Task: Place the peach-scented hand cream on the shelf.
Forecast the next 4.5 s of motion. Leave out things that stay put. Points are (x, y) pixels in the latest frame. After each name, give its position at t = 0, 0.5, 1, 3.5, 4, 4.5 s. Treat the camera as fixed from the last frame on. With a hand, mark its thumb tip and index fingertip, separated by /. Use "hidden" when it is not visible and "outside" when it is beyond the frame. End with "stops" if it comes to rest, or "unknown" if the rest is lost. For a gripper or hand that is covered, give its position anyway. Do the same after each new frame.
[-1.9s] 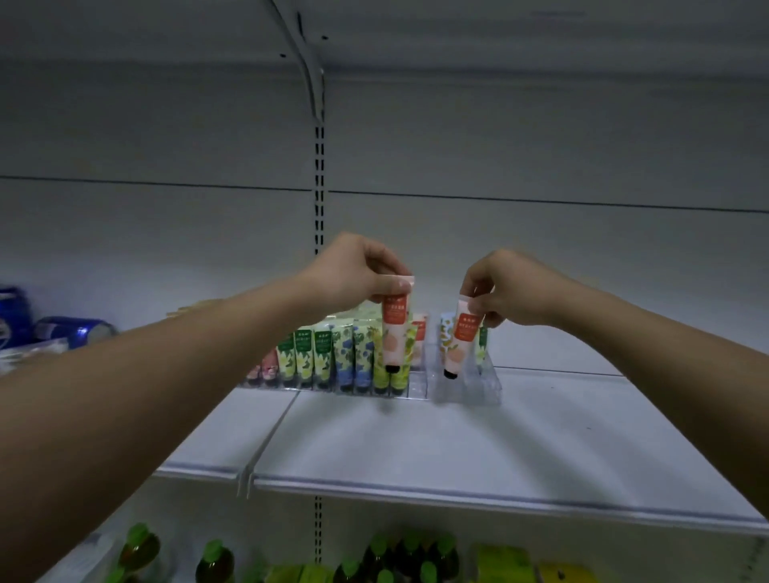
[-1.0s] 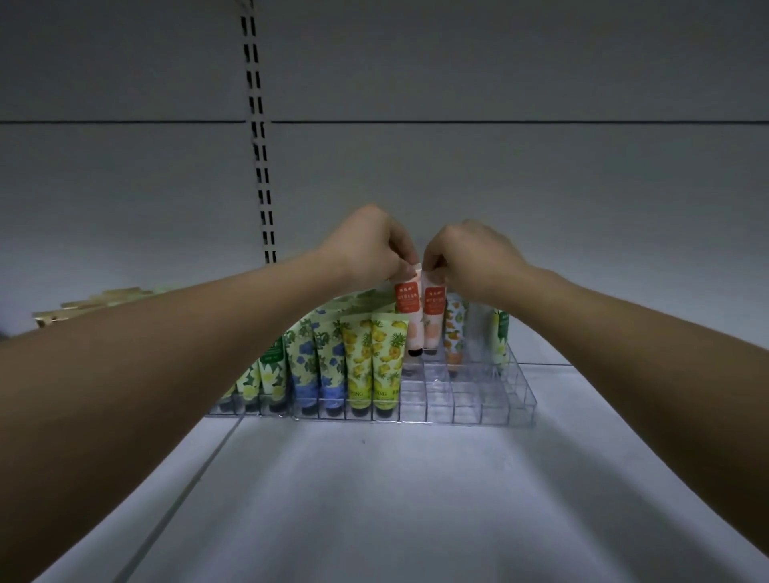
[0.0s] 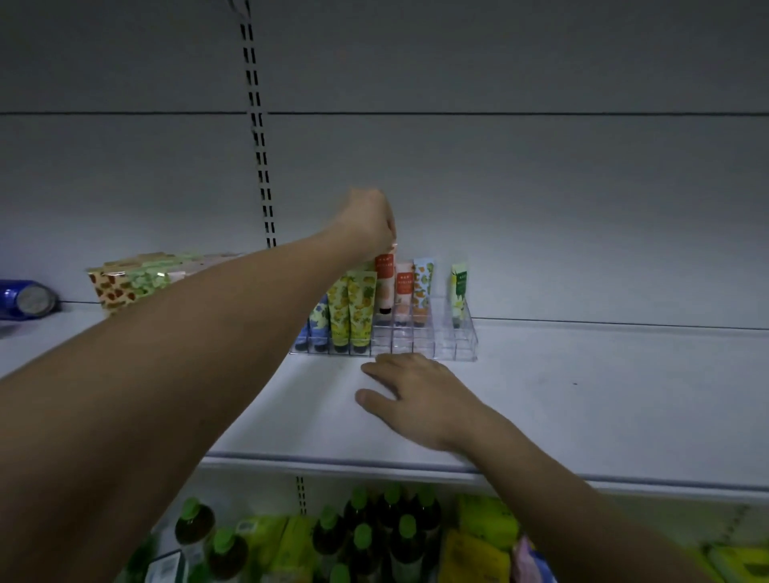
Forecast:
pink peach hand cream tube: (384, 279) (383, 282) (383, 298) hidden hidden (386, 295)
pink peach hand cream tube: hidden hidden hidden hidden outside (173, 545)
pink peach hand cream tube: hidden hidden hidden hidden outside (278, 565)
left hand: (385, 235)/(390, 232) (385, 235)/(383, 239) (384, 254)/(380, 256) outside outside (117, 515)/(130, 499)
right hand: (358, 389)/(362, 360) (358, 390)/(361, 358) (357, 388)/(360, 357) outside outside (285, 499)/(273, 543)

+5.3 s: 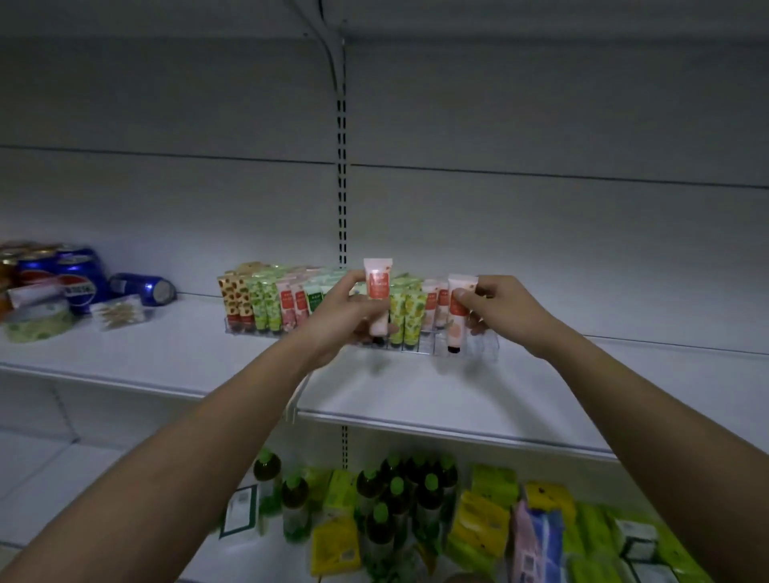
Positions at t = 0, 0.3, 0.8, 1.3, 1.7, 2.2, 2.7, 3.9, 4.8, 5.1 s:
pink peach hand cream tube: (379, 298) (405, 294) (423, 290) (431, 286) (431, 285) (434, 294) (432, 300) (431, 315) stops
pink peach hand cream tube: (459, 313) (466, 298) (459, 291) (445, 307) stops
left hand: (387, 304)/(384, 281) (412, 284)/(408, 279) (424, 267)/(428, 265) (432, 263)/(435, 262) (434, 261)/(434, 258) (437, 268)/(435, 266) (433, 268)/(435, 266) (431, 283)/(432, 277) outside outside
right hand: (460, 291)/(456, 300) (473, 279)/(470, 280) (464, 266)/(458, 270) (449, 288)/(443, 291) (461, 297)/(456, 296) (420, 391)/(419, 367) (420, 393)/(418, 367) (422, 390)/(420, 368) outside outside

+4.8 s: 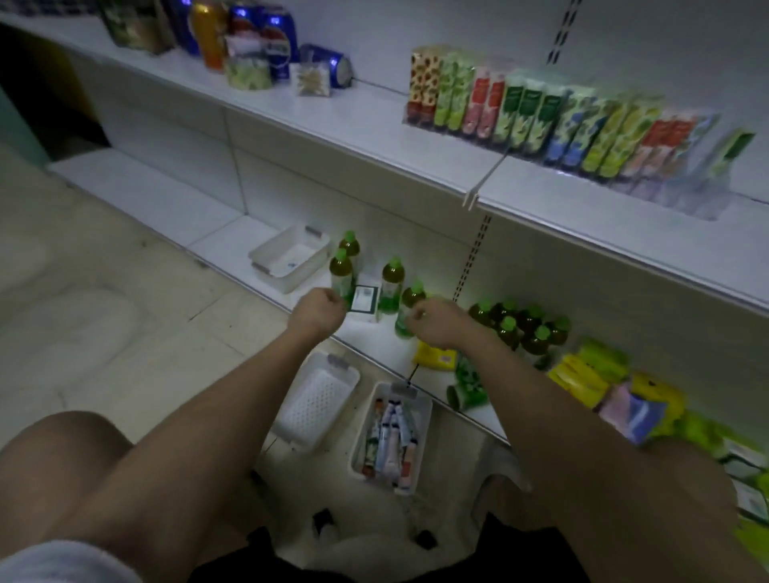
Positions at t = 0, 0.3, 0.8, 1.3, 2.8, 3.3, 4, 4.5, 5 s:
pink peach hand cream tube: hidden hidden hidden hidden (588, 177) (636, 128) (666, 117) (660, 130) (654, 134)
pink peach hand cream tube: hidden hidden hidden hidden (703, 193) (723, 153) (709, 121) (691, 132) (671, 147)
left hand: (343, 301)/(343, 310) (357, 397)/(356, 408) unknown
right hand: (409, 321)/(421, 337) (417, 417)/(420, 419) unknown

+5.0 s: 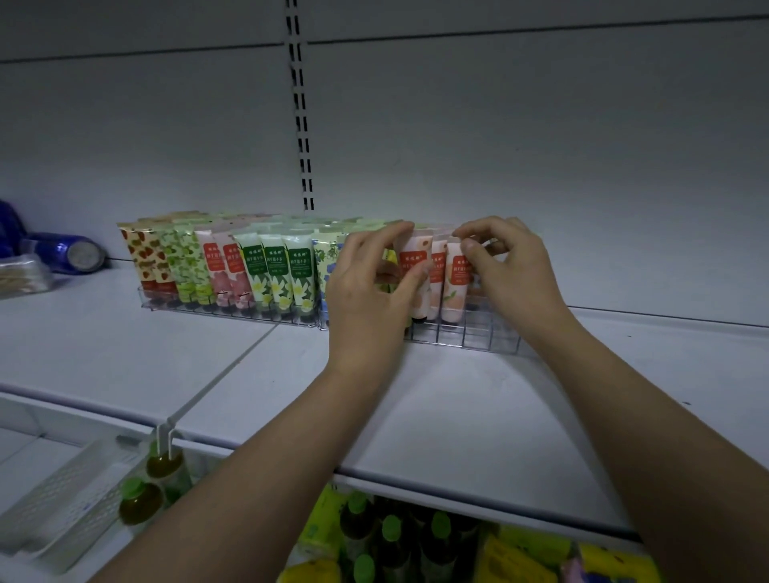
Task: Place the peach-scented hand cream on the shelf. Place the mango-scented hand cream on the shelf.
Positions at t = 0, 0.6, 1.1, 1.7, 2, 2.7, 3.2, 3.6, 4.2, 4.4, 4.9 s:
pink peach hand cream tube: (416, 276) (429, 287) stops
pink peach hand cream tube: hidden hidden hidden hidden outside outside outside outside outside outside (395, 273)
blue and orange mango hand cream tube: hidden hidden hidden hidden hidden hidden hidden outside outside outside (498, 335)
left hand: (431, 262)/(412, 222) (437, 271)/(424, 229) (392, 263)/(378, 217) (88, 453)/(95, 437) outside outside outside outside outside outside/(143, 568) (380, 205)/(385, 198)
right hand: (470, 240)/(457, 233) (470, 236)/(456, 227) (465, 247)/(453, 243) (110, 529)/(173, 519) outside outside outside outside outside outside (532, 238)/(520, 247)

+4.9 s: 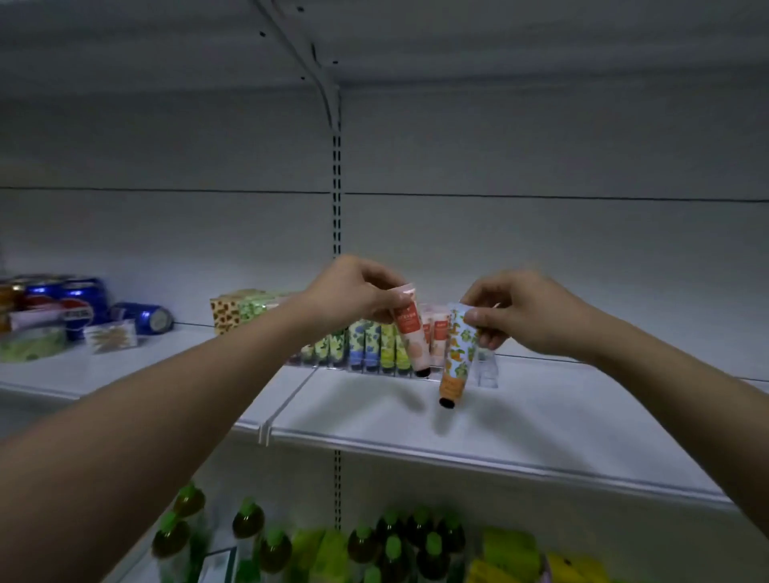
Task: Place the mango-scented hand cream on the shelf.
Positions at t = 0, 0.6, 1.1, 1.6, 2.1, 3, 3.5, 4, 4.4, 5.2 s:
pink peach hand cream tube: (411, 329) (440, 333) (439, 342) stops
blue and orange mango hand cream tube: (458, 356) (480, 316) (487, 320) (466, 309) (466, 327) stops
left hand: (406, 300)/(407, 297) (444, 306)/(447, 303) (450, 349)/(459, 346) (467, 413)/(459, 386) (464, 411)/(458, 388) (244, 575)/(250, 574) outside outside outside outside
right hand: (469, 314)/(463, 318) (484, 283)/(482, 289) (491, 289)/(486, 293) (476, 280)/(469, 283) (469, 302)/(466, 304) outside outside outside outside outside

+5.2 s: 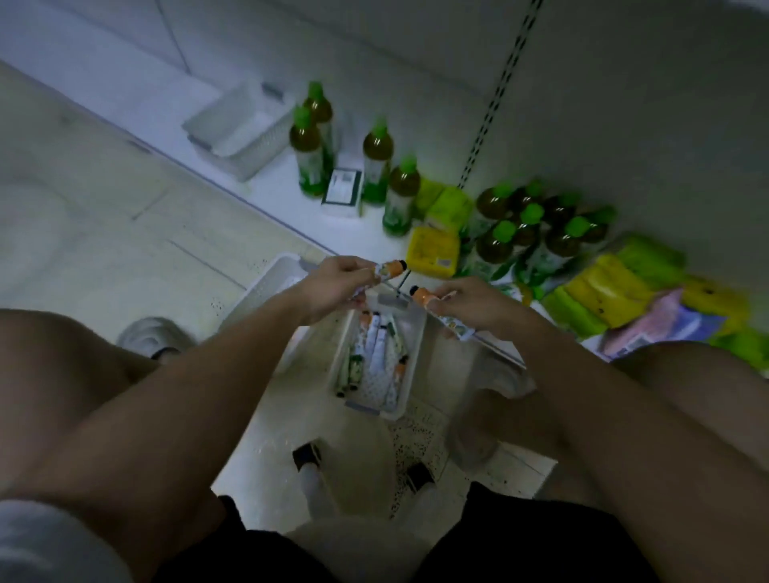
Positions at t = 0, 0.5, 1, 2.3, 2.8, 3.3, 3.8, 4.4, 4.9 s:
blue and orange mango hand cream tube: (377, 276) (506, 102) hidden outside outside outside outside outside hidden
blue and orange mango hand cream tube: (442, 313) (625, 202) hidden hidden hidden outside outside outside hidden
left hand: (379, 274)/(381, 277) (528, 86)/(500, 76) unknown
right hand: (426, 301)/(429, 300) (598, 215)/(623, 169) unknown

